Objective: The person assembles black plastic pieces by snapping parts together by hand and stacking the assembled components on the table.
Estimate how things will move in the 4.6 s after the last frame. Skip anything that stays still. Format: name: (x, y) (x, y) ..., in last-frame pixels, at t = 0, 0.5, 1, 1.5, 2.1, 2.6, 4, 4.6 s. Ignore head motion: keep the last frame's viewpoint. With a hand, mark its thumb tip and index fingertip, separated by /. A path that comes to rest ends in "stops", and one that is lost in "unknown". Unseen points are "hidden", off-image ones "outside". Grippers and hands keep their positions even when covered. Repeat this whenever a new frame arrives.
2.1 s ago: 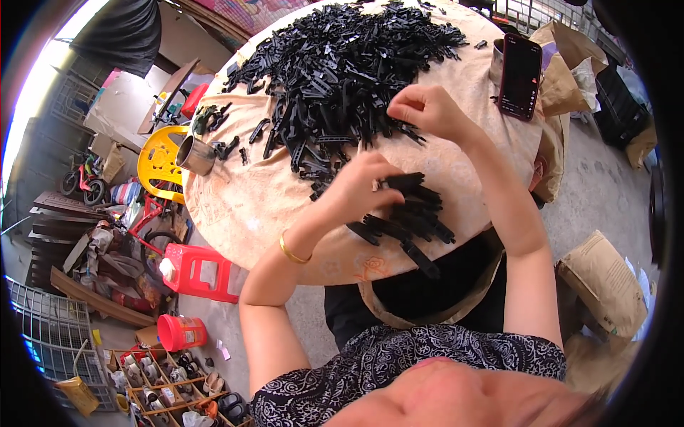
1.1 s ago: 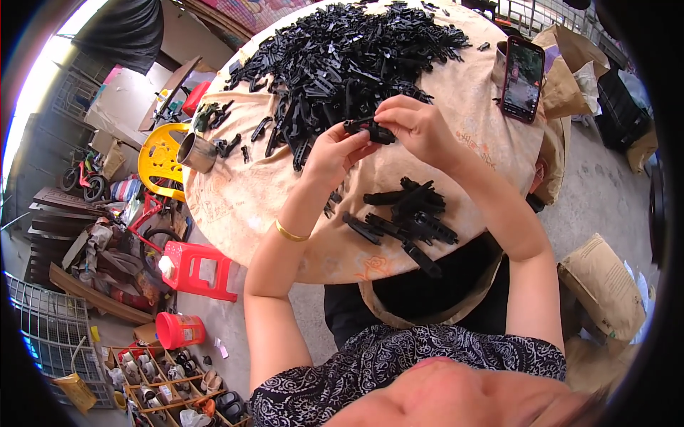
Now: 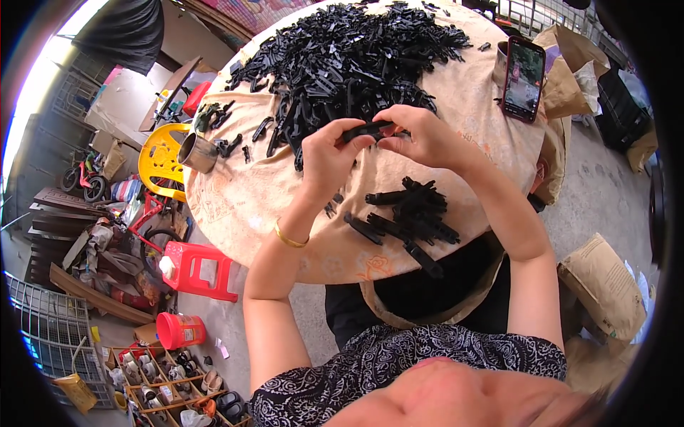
black plastic piece: (367, 130) (372, 129) (403, 174) (431, 174) (431, 174) (431, 174) hidden hidden
black plastic piece: hidden hidden hidden hidden (368, 131) (371, 131) (411, 178) (411, 178)
left hand: (365, 137)/(360, 122) (368, 134)/(364, 119) (401, 179)/(401, 165) (328, 121)/(338, 117) (371, 135)/(368, 123) (370, 139)/(365, 121) (352, 121)/(361, 117) (365, 129)/(356, 120)
right hand: (381, 145)/(379, 121) (383, 141)/(383, 119) (405, 142)/(414, 134) (393, 122)/(382, 116) (383, 133)/(375, 122) (385, 142)/(380, 119) (382, 117)/(379, 110) (381, 133)/(382, 116)

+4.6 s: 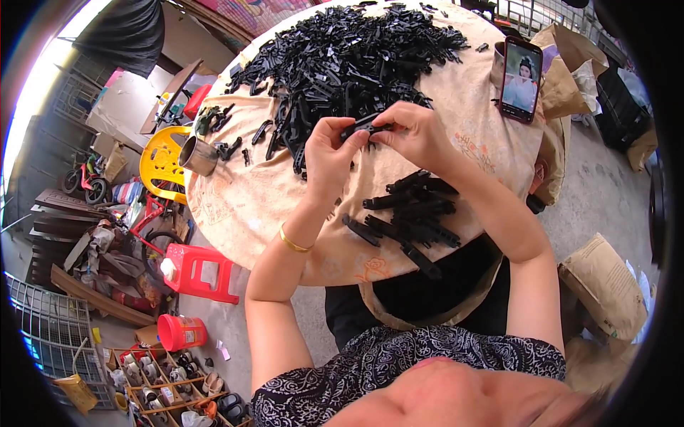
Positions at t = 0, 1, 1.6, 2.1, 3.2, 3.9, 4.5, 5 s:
black plastic piece: (363, 126) (441, 184) stops
black plastic piece: hidden hidden hidden (367, 122) (371, 130) (407, 179) stops
black plastic piece: hidden hidden hidden hidden hidden (364, 148) (372, 136) (374, 134)
left hand: (362, 132)/(354, 123) (387, 174)/(388, 168) (320, 128)/(310, 126) (357, 124)/(365, 118) (369, 140)/(362, 126) (363, 156)/(354, 144) (365, 136)/(372, 125) (366, 142)/(366, 125)
right hand: (378, 135)/(379, 119) (380, 138)/(387, 127) (394, 124)/(391, 116) (378, 122)/(374, 119) (386, 134)/(384, 123) (411, 111)/(412, 104) (385, 134)/(378, 128) (381, 149)/(378, 129)

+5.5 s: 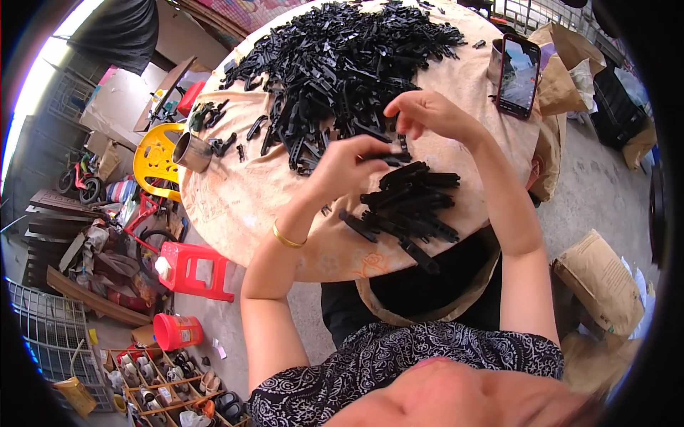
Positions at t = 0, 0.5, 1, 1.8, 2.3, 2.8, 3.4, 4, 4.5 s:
black plastic piece: hidden (367, 120) (365, 126) (369, 133) (398, 163) hidden hidden hidden hidden
black plastic piece: hidden hidden hidden hidden hidden (359, 107) (364, 119) (375, 123) (373, 125)
left hand: (387, 166)/(387, 152) (360, 130)/(363, 113) (356, 116)/(367, 115) (371, 145)/(369, 127) (347, 108)/(333, 110) (359, 111)/(353, 100) (366, 125)/(364, 109) (368, 131)/(365, 112) (368, 133)/(368, 114)
right hand: (394, 121)/(390, 116) (392, 120)/(380, 109) (382, 133)/(373, 122) (385, 141)/(383, 125) (403, 131)/(406, 123) (382, 111)/(377, 100) (382, 112)/(378, 102) (381, 139)/(374, 115) (382, 134)/(379, 116)

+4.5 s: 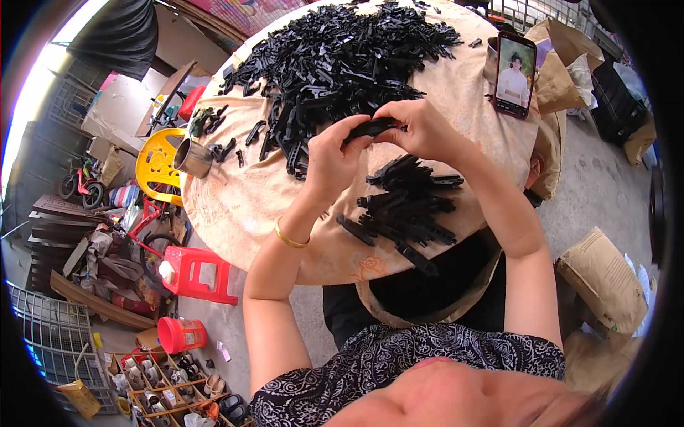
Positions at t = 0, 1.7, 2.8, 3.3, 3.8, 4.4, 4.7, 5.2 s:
left hand: (366, 136)/(366, 117) (364, 130)/(364, 114) (365, 144)/(360, 144) (325, 133)/(323, 135) (361, 126)/(351, 113) (362, 132)/(352, 121) (364, 141)/(357, 132) (334, 131)/(327, 133)
right hand: (380, 138)/(377, 119) (377, 127)/(373, 116) (394, 135)/(393, 126) (375, 125)/(366, 122) (375, 124)/(369, 113) (375, 136)/(375, 119) (377, 125)/(377, 118) (410, 119)/(415, 105)

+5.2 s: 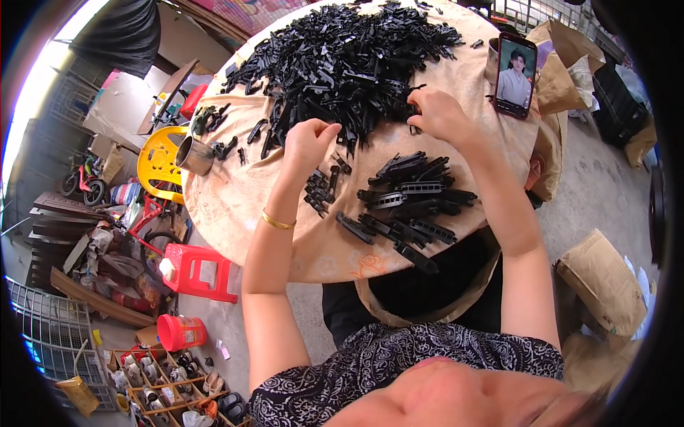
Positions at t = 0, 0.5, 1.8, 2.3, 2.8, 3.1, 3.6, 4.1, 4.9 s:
black plastic piece: hidden (419, 95) (373, 123) (369, 127) hidden hidden hidden hidden hidden
black plastic piece: hidden hidden hidden hidden hidden (337, 129) (349, 122) (364, 114) (364, 117)
left hand: (335, 130)/(329, 132) (409, 123)/(415, 119) (366, 134)/(365, 113) (368, 138)/(369, 120) (345, 122)/(328, 121) (341, 137)/(334, 122) (355, 136)/(342, 128) (376, 135)/(360, 109) (348, 105)/(360, 106)
right hand: (410, 119)/(416, 105) (420, 66)/(421, 62) (381, 136)/(377, 115) (383, 131)/(381, 118) (388, 138)/(380, 126) (385, 111)/(387, 101) (391, 105)/(385, 97) (379, 121)/(372, 110) (376, 120)/(374, 111)

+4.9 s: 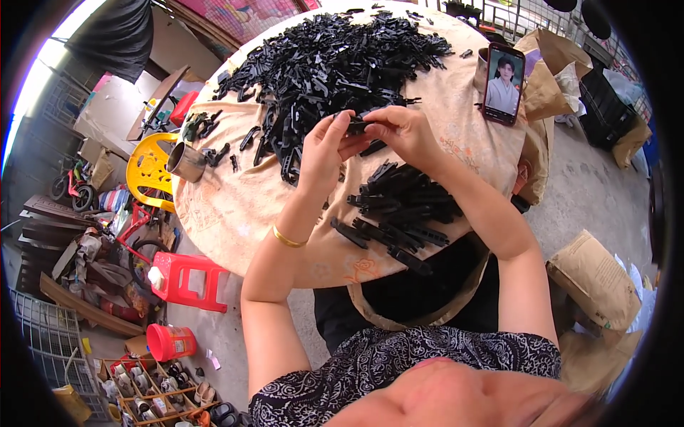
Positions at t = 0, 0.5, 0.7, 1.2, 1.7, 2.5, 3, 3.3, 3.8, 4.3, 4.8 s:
black plastic piece: hidden hidden hidden hidden (372, 142) (354, 127) (346, 130) (358, 132) (355, 132) (367, 126) (368, 126)
small black plastic part: hidden hidden hidden hidden hidden (383, 98) (392, 119) (381, 133) hidden hidden hidden
left hand: (342, 113)/(353, 114) (355, 124)/(354, 115) (358, 128)/(354, 114) (359, 134)/(357, 119) (381, 146)/(375, 137) (345, 127)/(350, 123) (349, 129)/(352, 124) (358, 136)/(358, 128) (363, 132)/(361, 122) stops
right hand: (369, 127)/(366, 118) (369, 132)/(367, 118) (367, 132)/(365, 109) (372, 136)/(371, 120) (396, 108)/(397, 101) (392, 104)/(389, 94) (381, 123)/(374, 118) (371, 142)/(366, 131) (376, 140)/(369, 126) (376, 135)/(372, 118) (376, 135)/(372, 116)

